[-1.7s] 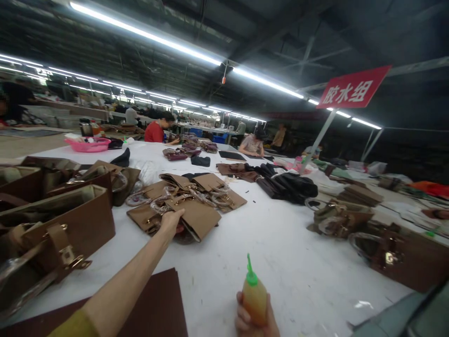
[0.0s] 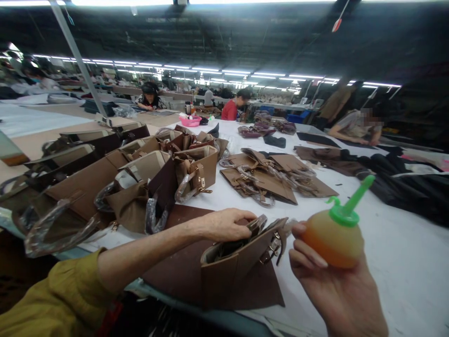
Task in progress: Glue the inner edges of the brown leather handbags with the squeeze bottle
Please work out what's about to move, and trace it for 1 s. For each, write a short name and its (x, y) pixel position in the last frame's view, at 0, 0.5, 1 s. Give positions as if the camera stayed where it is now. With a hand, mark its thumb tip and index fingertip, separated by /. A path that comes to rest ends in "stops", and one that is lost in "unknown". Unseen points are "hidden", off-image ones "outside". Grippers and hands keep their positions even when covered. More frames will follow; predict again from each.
glue squeeze bottle with green nozzle: (335, 236) (338, 243) (376, 287)
brown leather handbag: (240, 262) (254, 267) (263, 290)
left hand: (247, 235)/(263, 228) (236, 227)/(244, 224) (249, 264)/(230, 262)
right hand: (338, 231)/(314, 221) (341, 241)/(312, 234) (407, 289)/(348, 251)

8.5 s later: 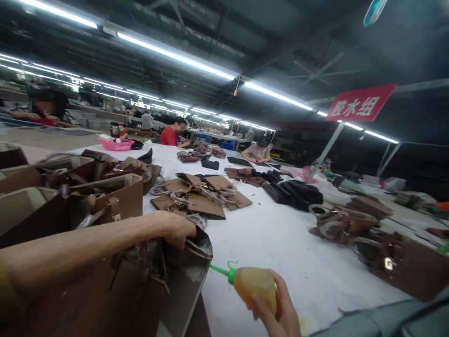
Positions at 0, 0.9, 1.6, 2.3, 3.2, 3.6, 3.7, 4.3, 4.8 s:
glue squeeze bottle with green nozzle: (253, 286) (259, 281) (261, 276) (252, 298) (240, 335) (239, 333) (243, 324) outside (249, 329)
brown leather handbag: (151, 286) (163, 286) (160, 286) (160, 290) (161, 288) (158, 290) (158, 290) (160, 288) (163, 267)
left hand: (176, 253)/(186, 252) (181, 239)/(194, 235) (179, 243)/(194, 238) (178, 246)/(193, 239) (179, 248)/(194, 242) (179, 248)/(191, 245) (179, 248)/(192, 244) (175, 253)/(194, 245) (173, 234)/(187, 224)
right hand: (258, 288)/(263, 274) (257, 283)/(265, 268) (257, 278)/(270, 262) (248, 300)/(259, 281) (239, 331)/(249, 315) (238, 334)/(249, 313) (241, 324)/(252, 305) outside/(246, 327) (248, 321)/(250, 309)

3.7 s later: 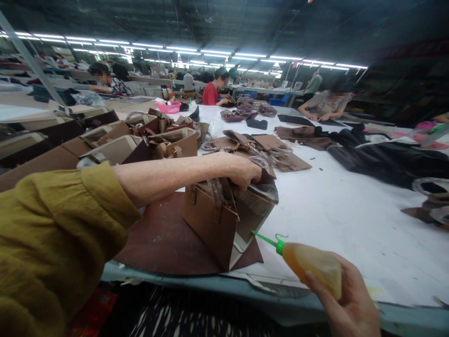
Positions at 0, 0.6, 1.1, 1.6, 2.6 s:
glue squeeze bottle with green nozzle: (311, 267) (298, 278) (312, 271) (292, 257) hidden
brown leather handbag: (224, 217) (226, 217) (228, 202) (205, 227) hidden
left hand: (241, 191)/(251, 191) (238, 194)/(254, 192) (236, 177)/(248, 171) (209, 211)/(227, 209) unknown
right hand: (311, 266)/(321, 256) (299, 279)/(307, 269) (314, 266)/(312, 257) (293, 254)/(294, 247) unknown

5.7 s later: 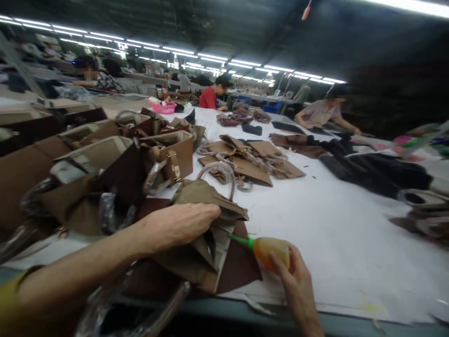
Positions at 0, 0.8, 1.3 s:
glue squeeze bottle with green nozzle: (271, 253) (269, 251) (275, 266)
brown leather handbag: (196, 239) (190, 246) hidden
left hand: (202, 221)/(207, 225) (198, 231)/(204, 233) unknown
right hand: (272, 252)/(276, 244) (269, 247)/(275, 243) (275, 259)/(278, 256)

